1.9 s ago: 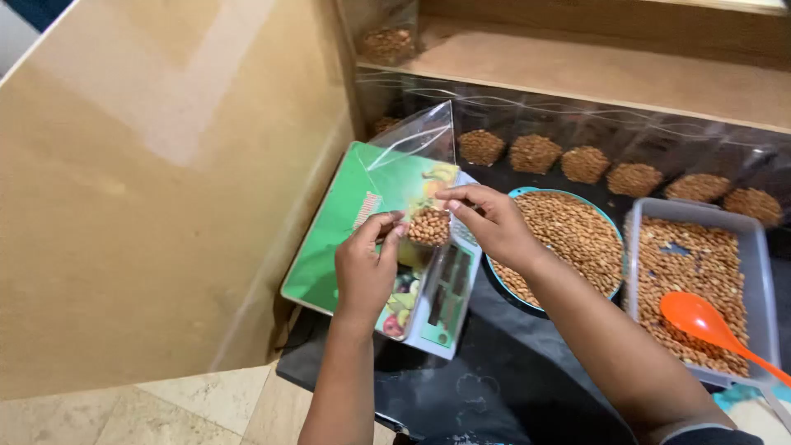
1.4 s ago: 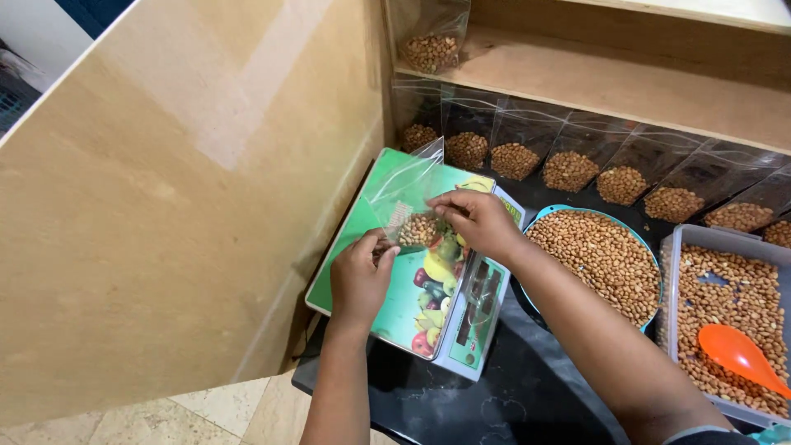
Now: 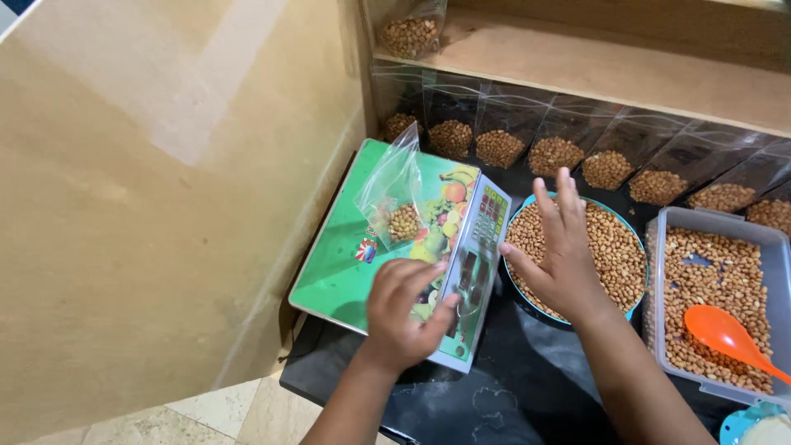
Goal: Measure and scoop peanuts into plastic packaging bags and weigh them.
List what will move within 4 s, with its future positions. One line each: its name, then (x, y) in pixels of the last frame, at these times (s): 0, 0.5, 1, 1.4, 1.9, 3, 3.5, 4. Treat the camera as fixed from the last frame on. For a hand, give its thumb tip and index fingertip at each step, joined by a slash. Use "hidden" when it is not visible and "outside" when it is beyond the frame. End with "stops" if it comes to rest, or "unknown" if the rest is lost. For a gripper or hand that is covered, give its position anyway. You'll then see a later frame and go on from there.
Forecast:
left hand: (454, 296)/(440, 265) (558, 326)/(550, 260) (666, 371)/(661, 300) (705, 333)/(715, 288) (707, 332)/(718, 287) (705, 333)/(720, 290) (713, 334)/(726, 290) (715, 338)/(735, 297)
right hand: (503, 248)/(539, 183) (631, 315)/(693, 261) (675, 355)/(736, 311) (699, 335)/(735, 295) (703, 336)/(741, 297) (703, 337)/(737, 298) (706, 339)/(742, 300) (706, 341)/(742, 306)

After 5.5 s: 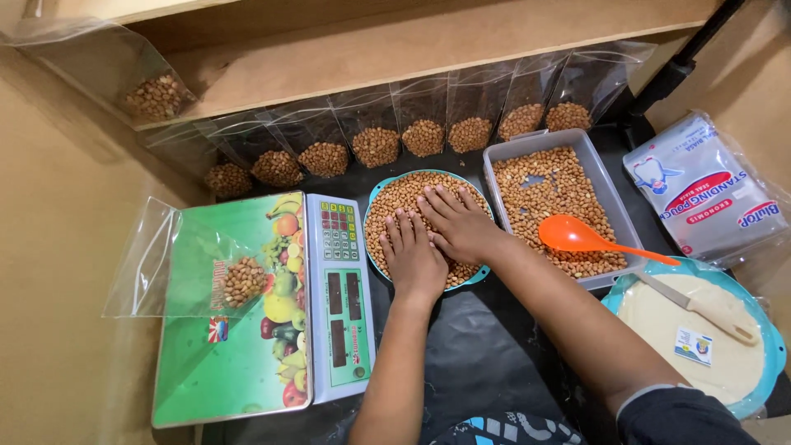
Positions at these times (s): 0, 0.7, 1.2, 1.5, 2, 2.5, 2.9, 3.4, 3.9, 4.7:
left hand: (431, 241)/(411, 213) (540, 261)/(518, 212) (536, 263)/(519, 218) (532, 259)/(519, 218) (532, 258)/(519, 216) (535, 257)/(521, 216) (537, 257)/(523, 216) (539, 257)/(523, 215) (496, 241)/(497, 228) (504, 234)/(503, 227)
right hand: (432, 236)/(421, 199) (545, 262)/(559, 217) (551, 252)/(560, 206) (544, 255)/(556, 207) (550, 257)/(557, 208) (551, 258)/(559, 208) (552, 258)/(560, 209) (554, 256)/(562, 209) (551, 253)/(562, 210) (551, 250)/(565, 208)

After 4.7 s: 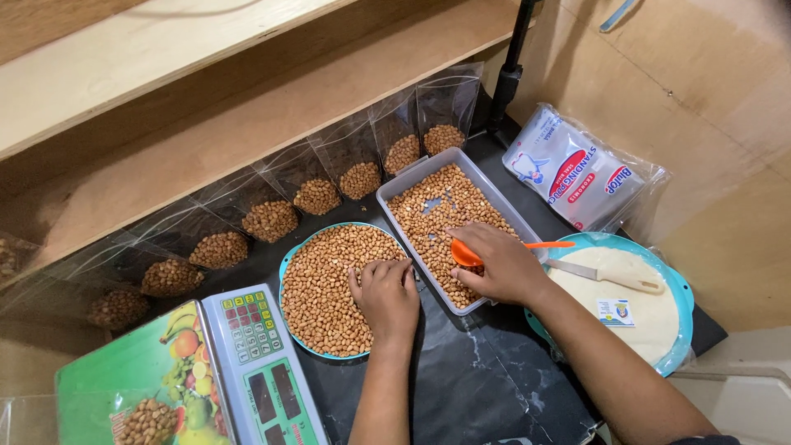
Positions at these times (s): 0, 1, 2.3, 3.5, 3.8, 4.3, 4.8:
left hand: (409, 270)/(408, 263) (419, 293)/(408, 258) (426, 292)/(416, 262) (416, 307)/(396, 251) (413, 306)/(396, 251) (414, 314)/(392, 257) (411, 323)/(402, 318)
right hand: (454, 272)/(452, 229) (456, 274)/(453, 232) (461, 265)/(460, 223) (432, 303)/(416, 272) (427, 305)/(417, 276) (432, 290)/(432, 285) (427, 288)/(434, 285)

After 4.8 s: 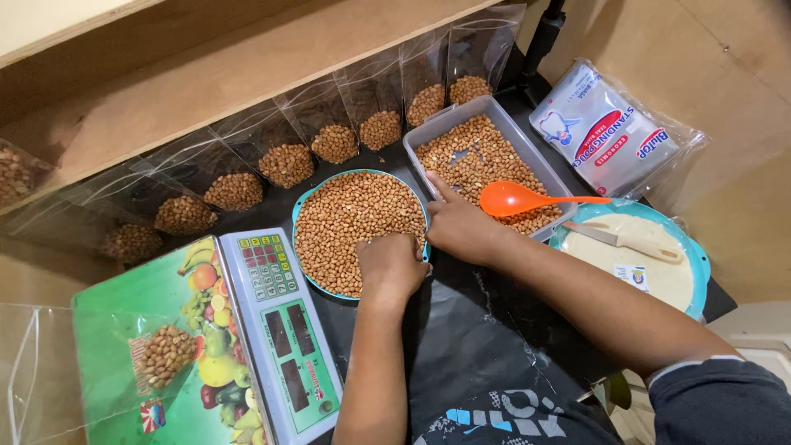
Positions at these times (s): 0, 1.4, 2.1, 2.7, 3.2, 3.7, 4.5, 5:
left hand: (425, 269)/(416, 264) (434, 265)/(423, 252) (431, 264)/(420, 253) (437, 267)/(428, 259) (409, 241)/(383, 229) (373, 232)/(341, 209) (387, 229)/(354, 199) (405, 224)/(375, 191)
right hand: (443, 236)/(450, 234) (434, 206)/(427, 175) (476, 259)/(474, 240) (473, 267)/(471, 246) (445, 256)/(447, 209) (374, 245)/(369, 208) (401, 244)/(395, 197) (438, 228)/(430, 182)

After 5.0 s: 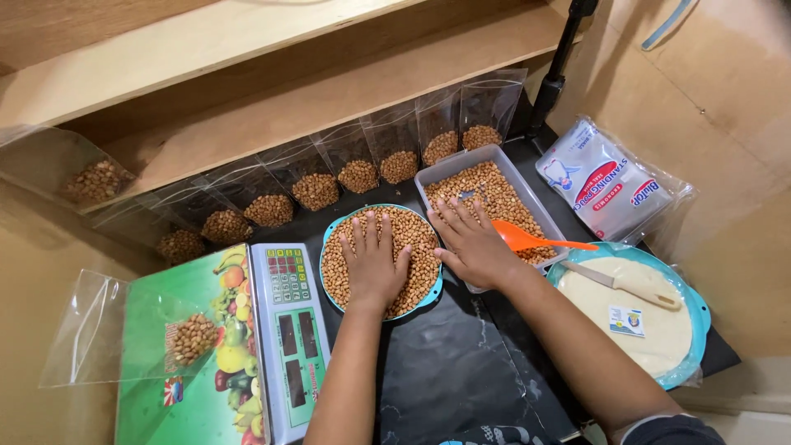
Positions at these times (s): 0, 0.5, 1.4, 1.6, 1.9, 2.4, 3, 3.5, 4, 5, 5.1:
left hand: (408, 247)/(383, 215) (412, 248)/(386, 219) (411, 248)/(389, 218) (412, 248)/(390, 217) (421, 239)/(398, 205) (424, 251)/(409, 220) (421, 248)/(400, 214) (395, 251)/(369, 222) (396, 251)/(370, 224) (429, 244)/(413, 213) (433, 248)/(418, 213)

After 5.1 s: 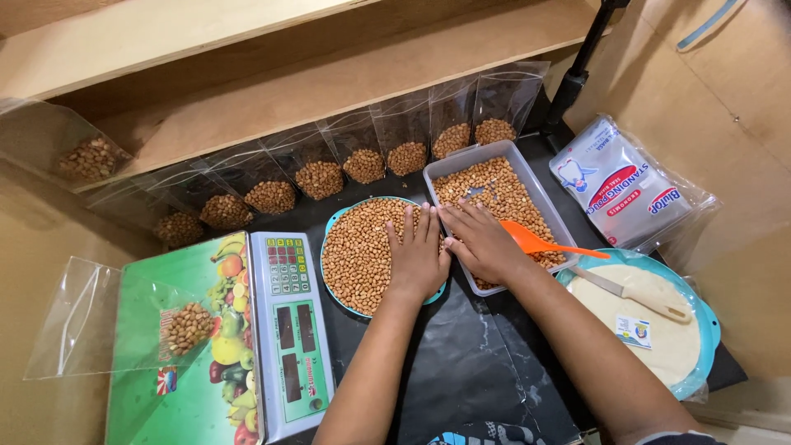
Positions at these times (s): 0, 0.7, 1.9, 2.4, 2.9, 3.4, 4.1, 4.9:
left hand: (446, 246)/(432, 210) (446, 257)/(433, 222) (377, 234)/(336, 213) (386, 227)/(352, 199) (392, 228)/(357, 202) (397, 251)/(368, 221) (412, 265)/(382, 232) (425, 339)/(388, 284)
right hand: (449, 243)/(442, 208) (449, 243)/(441, 210) (448, 241)/(441, 208) (448, 241)/(439, 205) (448, 241)/(439, 206) (448, 240)/(440, 205) (447, 244)/(440, 211) (602, 302)/(610, 272)

